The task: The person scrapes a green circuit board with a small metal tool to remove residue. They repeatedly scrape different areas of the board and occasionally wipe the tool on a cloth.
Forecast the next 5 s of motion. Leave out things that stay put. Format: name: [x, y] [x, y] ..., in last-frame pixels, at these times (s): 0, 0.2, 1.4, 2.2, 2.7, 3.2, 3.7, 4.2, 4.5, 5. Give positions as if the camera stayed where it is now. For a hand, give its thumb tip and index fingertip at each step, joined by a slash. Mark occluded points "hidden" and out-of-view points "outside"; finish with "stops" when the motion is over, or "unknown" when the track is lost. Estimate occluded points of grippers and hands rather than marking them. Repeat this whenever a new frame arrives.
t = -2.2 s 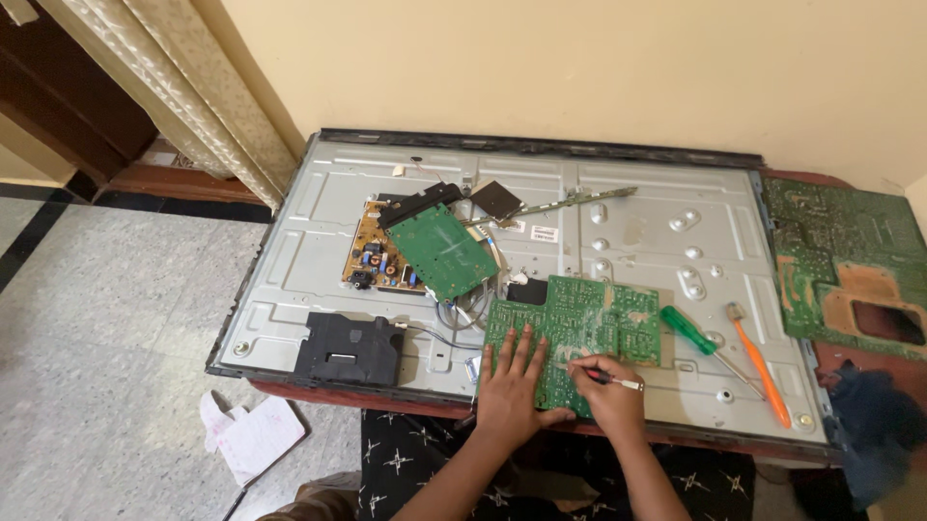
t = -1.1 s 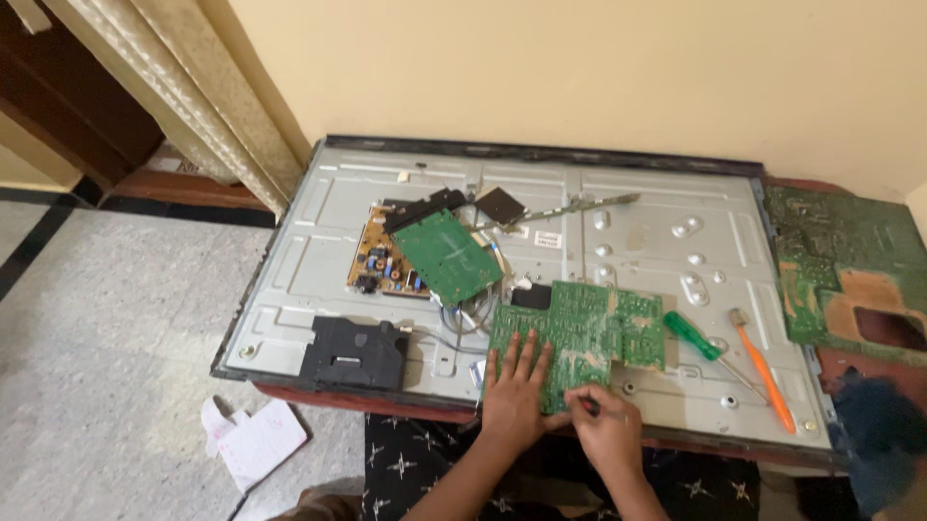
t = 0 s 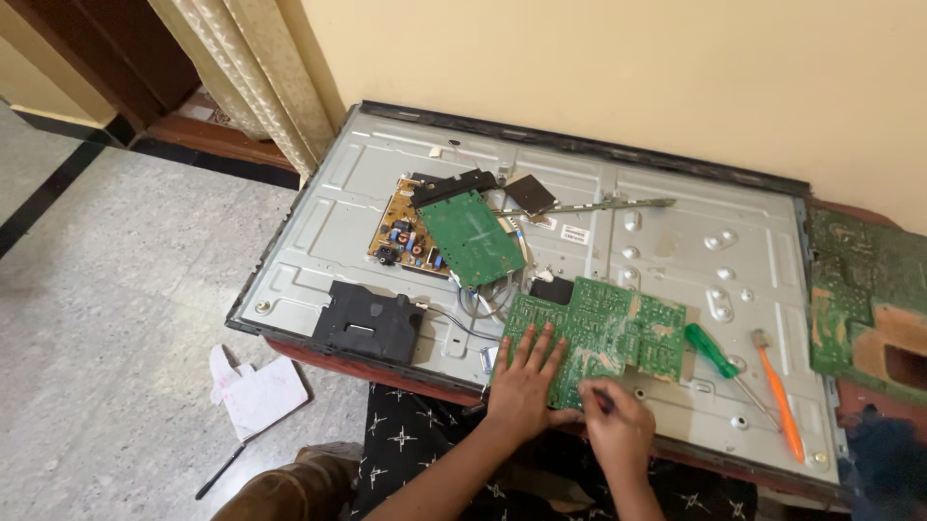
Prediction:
small pen-like metal scraper: [604, 402] [605, 397] hidden hidden [641, 419] [687, 423] [755, 430] [822, 437] [691, 409] [626, 393]
orange toothbrush: [779, 397] [779, 397] [782, 392] [674, 395] [601, 402] [703, 382] [784, 388] [780, 392] [792, 400] [792, 400]
left hand: [580, 419]/[561, 337] [581, 419]/[561, 336] [577, 425]/[543, 330] [577, 427]/[544, 326] [579, 425]/[544, 328] [577, 424]/[542, 326] [576, 422]/[544, 326] [579, 424]/[545, 335] stops
right hand: [584, 387]/[586, 383] [584, 383]/[587, 379] [791, 415]/[811, 427] [676, 420]/[673, 419] [662, 418]/[660, 421] [684, 412]/[679, 422] [764, 410]/[773, 411] [813, 423]/[813, 414] [712, 391]/[663, 397] [590, 380]/[591, 373]

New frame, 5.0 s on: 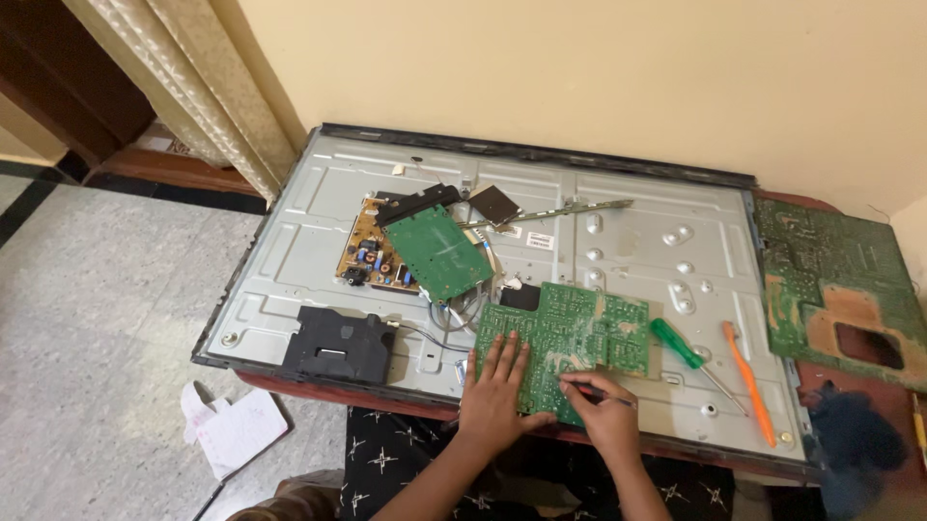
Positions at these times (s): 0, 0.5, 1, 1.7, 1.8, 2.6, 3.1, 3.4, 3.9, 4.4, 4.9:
small pen-like metal scraper: [598, 394] [596, 390] [594, 382] [596, 387] [596, 384] [583, 394] [583, 395] [585, 399] [570, 387] [591, 397] [583, 390]

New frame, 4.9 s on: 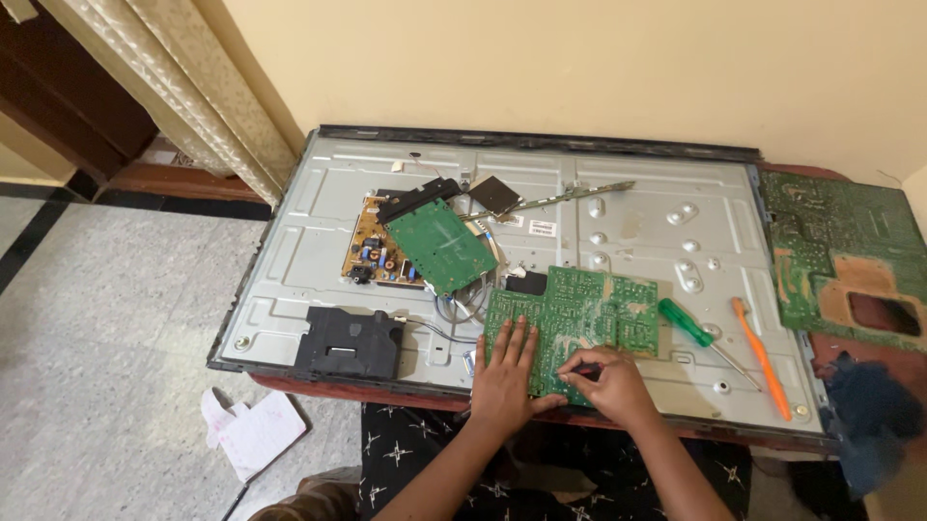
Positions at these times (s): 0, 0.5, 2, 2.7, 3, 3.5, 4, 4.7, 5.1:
small pen-like metal scraper: [589, 370] [588, 374] [601, 381] [620, 391] [612, 399] [598, 395] [599, 391] [593, 384] [600, 378]
right hand: [562, 380]/[568, 375] [561, 379]/[563, 373] [569, 384]/[571, 380] [587, 385]/[587, 377] [583, 392]/[583, 387] [569, 384]/[574, 381] [573, 388]/[576, 386] [561, 383]/[563, 381] [569, 376]/[572, 375]

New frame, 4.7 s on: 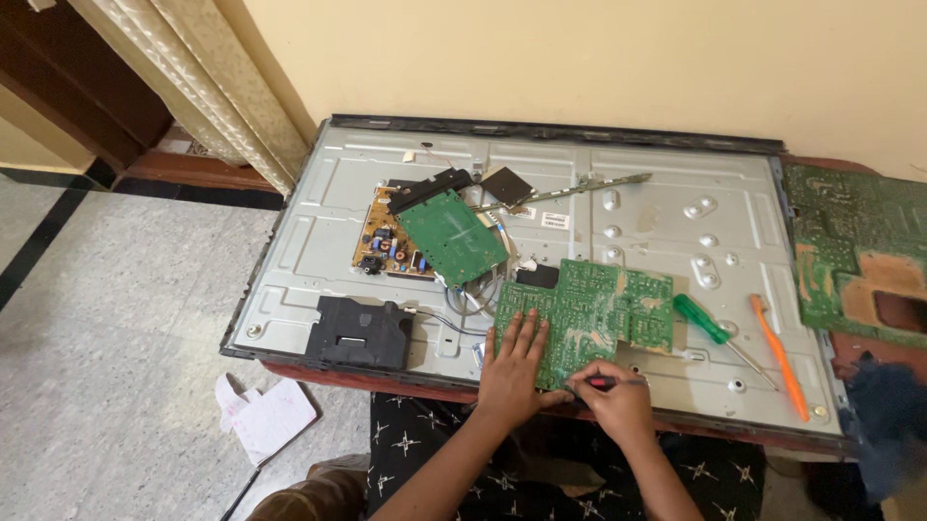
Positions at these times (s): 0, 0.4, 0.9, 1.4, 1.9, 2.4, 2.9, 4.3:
small pen-like metal scraper: [604, 381] [611, 374] [609, 377] [607, 380] [604, 379] [605, 382] [600, 384] [607, 411]
right hand: [571, 379]/[573, 377] [579, 372]/[582, 371] [576, 378]/[577, 379] [577, 377]/[576, 376] [576, 371]/[579, 370] [575, 378]/[576, 373] [578, 379]/[577, 375] [588, 401]/[591, 392]

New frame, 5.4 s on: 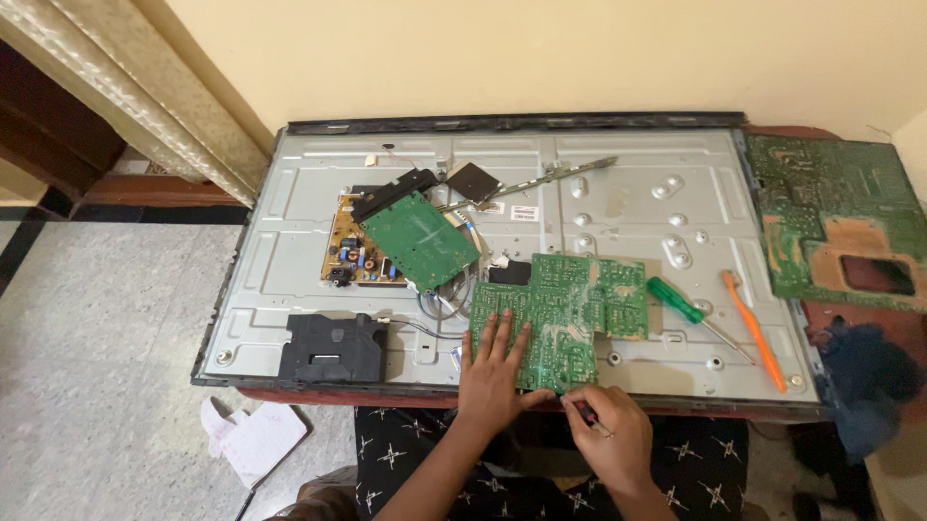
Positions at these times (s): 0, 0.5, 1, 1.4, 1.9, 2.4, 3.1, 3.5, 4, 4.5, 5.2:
small pen-like metal scraper: [589, 415] [583, 396] [597, 411] [700, 360] hidden hidden hidden hidden hidden [724, 335] [725, 338]
orange toothbrush: [755, 330] [755, 330] [755, 330] [755, 330] [752, 333] [639, 359] [590, 363] [619, 355] [763, 311] [747, 320] [747, 320]
left hand: [553, 395]/[526, 319] [552, 395]/[525, 321] [552, 395]/[526, 321] [551, 397]/[523, 321] [554, 400]/[515, 318] [555, 397]/[507, 316] [554, 396]/[508, 317] [552, 397]/[508, 316] [555, 396]/[516, 321] stops
right hand: [563, 396]/[570, 391] [564, 391]/[571, 386] [565, 393]/[575, 389] [675, 349]/[669, 349] [773, 360]/[791, 362] [646, 390]/[652, 369] [619, 383]/[621, 372] [640, 379]/[641, 361] [762, 336]/[773, 331] [696, 316]/[696, 308] [617, 354]/[606, 316]

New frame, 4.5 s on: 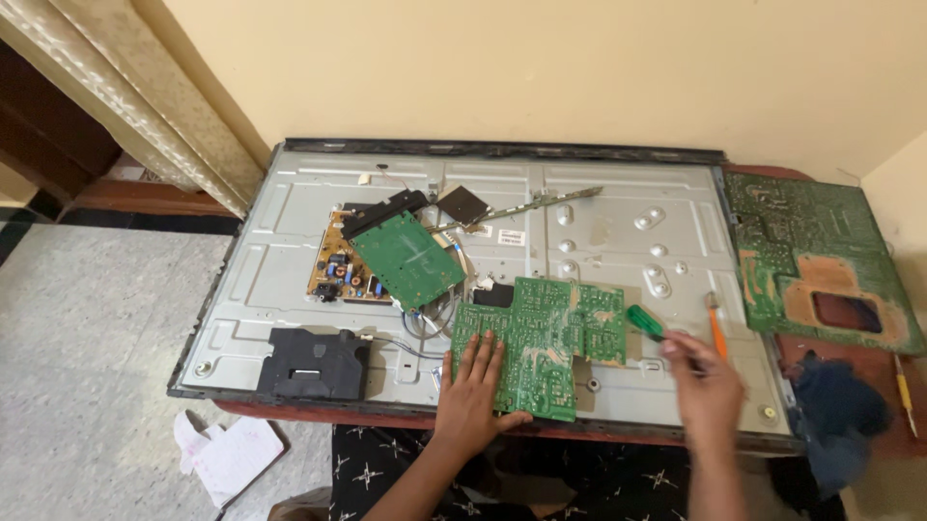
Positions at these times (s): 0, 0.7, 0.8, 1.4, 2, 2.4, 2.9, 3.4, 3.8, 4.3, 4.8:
right hand: [669, 345]/[670, 337] [594, 379]/[584, 341] [592, 382]/[581, 339] [588, 387]/[568, 359] [574, 379]/[557, 354] [588, 400]/[564, 370] [578, 417]/[559, 383] [563, 405]/[539, 367] stops

